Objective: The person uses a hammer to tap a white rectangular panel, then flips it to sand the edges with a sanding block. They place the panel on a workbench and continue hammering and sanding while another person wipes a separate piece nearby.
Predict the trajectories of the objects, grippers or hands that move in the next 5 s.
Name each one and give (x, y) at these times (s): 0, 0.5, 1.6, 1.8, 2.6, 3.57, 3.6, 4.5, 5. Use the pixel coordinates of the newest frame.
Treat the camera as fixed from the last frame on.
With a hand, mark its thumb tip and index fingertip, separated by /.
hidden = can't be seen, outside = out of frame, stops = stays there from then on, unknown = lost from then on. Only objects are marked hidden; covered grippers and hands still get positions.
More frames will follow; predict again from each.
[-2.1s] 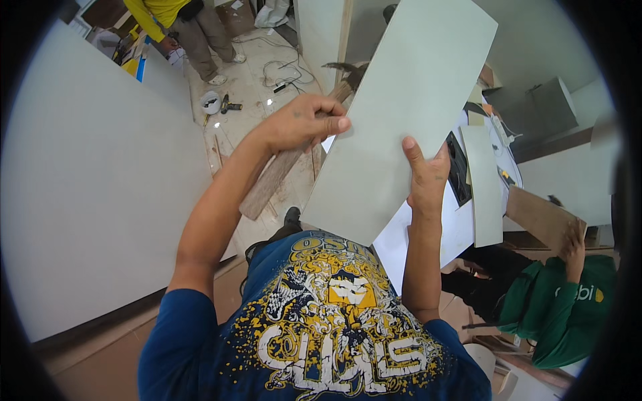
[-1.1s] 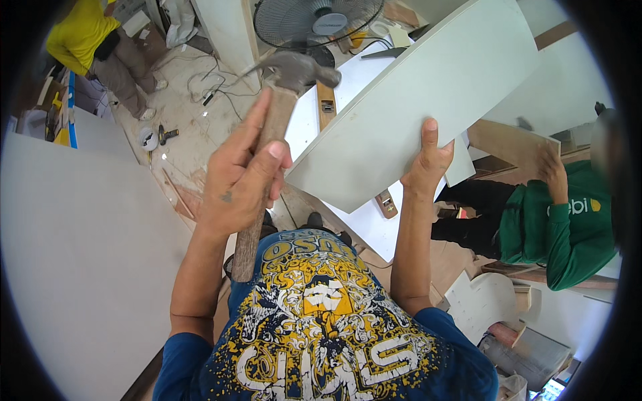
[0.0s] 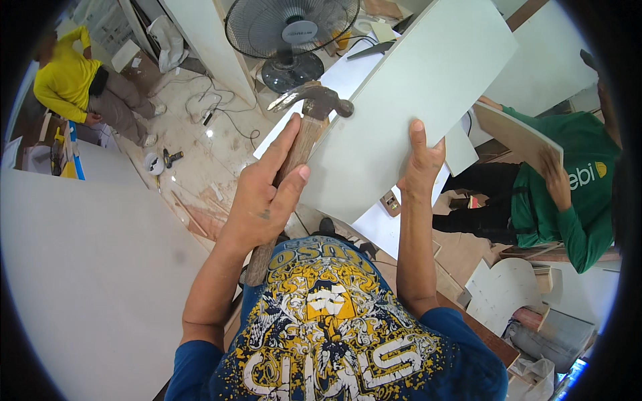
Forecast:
claw hammer with wooden handle: (291, 168) (282, 158) (297, 157) (295, 161) (288, 143) (284, 179) (282, 180) (280, 187) (272, 200)
left hand: (297, 165)/(282, 118) (288, 156)/(271, 110) (316, 155)/(306, 103) (307, 153)/(301, 114) (308, 144)/(301, 102) (292, 175)/(287, 139) (291, 177)/(287, 143) (292, 183)/(286, 148) (281, 192)/(277, 153)
right hand: (415, 120)/(422, 108) (417, 115)/(424, 105) (431, 108)/(434, 100) (432, 109)/(435, 101) (435, 106)/(435, 103) (430, 113)/(432, 106) (429, 114)/(432, 107) (422, 116)/(425, 110) (424, 119)/(425, 112)

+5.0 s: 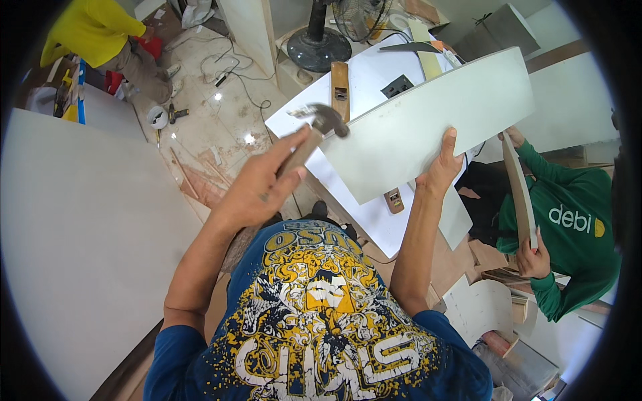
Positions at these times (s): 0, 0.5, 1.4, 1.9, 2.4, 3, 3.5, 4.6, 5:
claw hammer with wooden handle: (287, 170) (271, 182) (266, 162) (266, 163) (255, 165) (258, 182) (255, 183) (303, 121) (296, 124)
white rectangular panel: (431, 120) (426, 120) (415, 119) (415, 117) (418, 117) (418, 112) (414, 112) (422, 105) (427, 106)
left hand: (299, 163)/(302, 122) (280, 171)/(279, 122) (287, 166)/(284, 127) (289, 162)/(287, 125) (269, 169)/(267, 133) (268, 176)/(267, 135) (268, 182)/(269, 145) (320, 121)/(308, 75) (318, 128)/(308, 83)
right hand: (451, 126)/(450, 118) (450, 127)/(448, 116) (441, 122)/(442, 115) (441, 119)/(443, 114) (447, 119)/(445, 109) (443, 115)/(441, 104) (437, 114)/(435, 106) (426, 124)/(430, 114) (432, 123)/(435, 112)

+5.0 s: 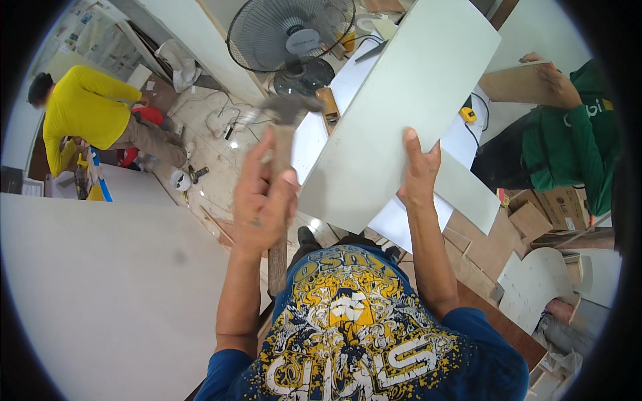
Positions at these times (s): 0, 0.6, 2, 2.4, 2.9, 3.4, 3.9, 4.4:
claw hammer with wooden handle: (280, 178) (284, 177) (298, 124) (324, 123) (325, 112) (327, 104) (331, 84) (336, 100)
white rectangular panel: (401, 112) (397, 110) (408, 100) (414, 98) (415, 95) (417, 98) stops
left hand: (297, 177)/(279, 138) (300, 173)/(282, 134) (308, 118)/(283, 77) (338, 121)/(322, 82) (338, 112)/(317, 68) (344, 104)/(324, 63) (347, 81)/(314, 37) (360, 103)/(336, 56)
right hand: (409, 129)/(414, 113) (405, 124)/(411, 112) (402, 140)/(415, 122) (405, 140)/(416, 120) (406, 141)/(414, 123) (406, 142)/(416, 123) (406, 146)/(416, 124) (408, 147)/(416, 127)

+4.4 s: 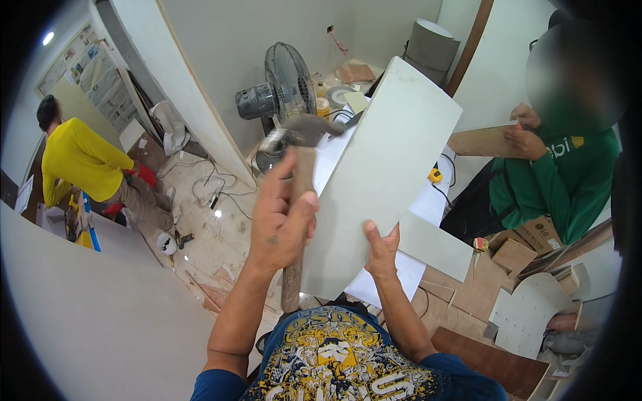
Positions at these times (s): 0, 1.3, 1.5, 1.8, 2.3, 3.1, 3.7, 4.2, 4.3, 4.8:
claw hammer with wooden handle: (299, 194) (270, 192) (271, 216) (285, 222) (236, 217) (264, 215) (265, 208) (274, 193) (273, 187) (272, 167)
white rectangular panel: (379, 176) (369, 182) (359, 191) (346, 200) (343, 202) (345, 196) (349, 194) (345, 195) (347, 196) (341, 194)
left hand: (317, 196)/(300, 155) (285, 168)/(277, 146) (287, 180)/(284, 179) (314, 207)/(298, 195) (256, 190)/(254, 189) (279, 184)/(268, 163) (292, 189)/(282, 172) (297, 160)/(286, 143) (295, 152)/(286, 139) (293, 131)/(285, 118)
right hand: (367, 222)/(377, 201) (379, 197)/(378, 182) (372, 214)/(374, 192) (361, 222)/(362, 198) (376, 187)/(375, 172) (372, 194)/(373, 173) (374, 191)/(373, 173) (370, 197)/(368, 178) (370, 198)/(367, 179) (364, 199)/(361, 181)

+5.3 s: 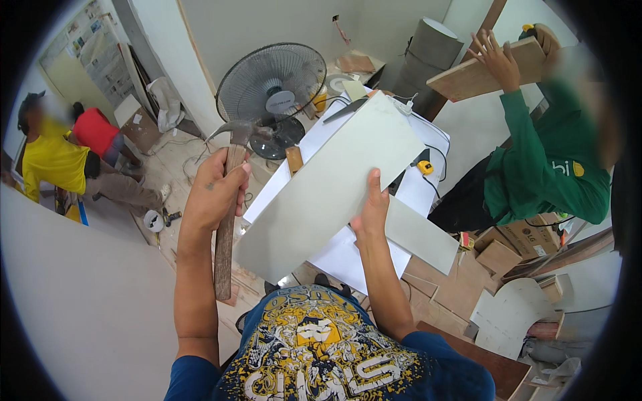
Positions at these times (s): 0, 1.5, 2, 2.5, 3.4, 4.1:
claw hammer with wooden handle: (229, 197) (247, 227) (254, 226) (254, 245) (223, 246) (228, 270)
left hand: (248, 161)/(249, 157) (267, 193)/(261, 168) (277, 197)/(265, 168) (272, 215)/(262, 191) (236, 218)/(230, 198) (237, 239)/(232, 224)
right hand: (376, 169)/(369, 161) (391, 179)/(376, 159) (391, 183)/(376, 162) (400, 182)/(383, 161) (401, 176)/(386, 155) (406, 173)/(390, 152)

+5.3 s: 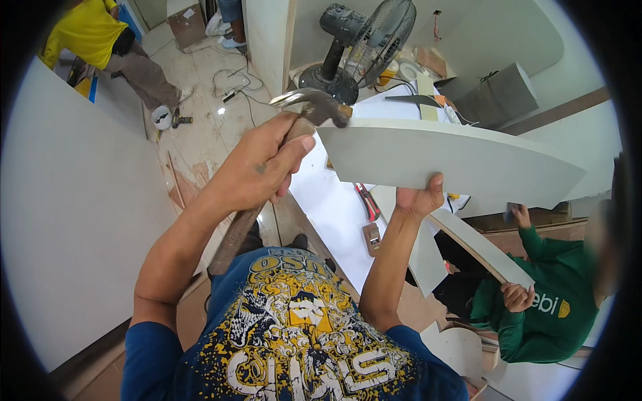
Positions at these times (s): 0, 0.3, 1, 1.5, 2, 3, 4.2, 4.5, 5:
claw hammer with wooden handle: (271, 168) (280, 162) (291, 161) (289, 191) (277, 166) (300, 174) (299, 161) (305, 162) (312, 154)
white rectangular panel: (446, 162) (446, 164) (452, 170) (453, 172) (451, 175) (447, 172) (436, 166) stops
left hand: (310, 129)/(306, 137) (323, 128)/(319, 128) (332, 136)/(321, 146) (330, 154)/(321, 163) (317, 140)/(314, 145) (343, 139)/(337, 143) (335, 134)/(328, 142) (341, 137)/(333, 147) (349, 130)/(340, 138)
right hand: (438, 179)/(440, 148) (440, 182)/(442, 150) (432, 184)/(438, 153) (434, 187)/(440, 157) (438, 188)/(442, 161) (430, 187)/(437, 163) (426, 181)/(427, 160) stops

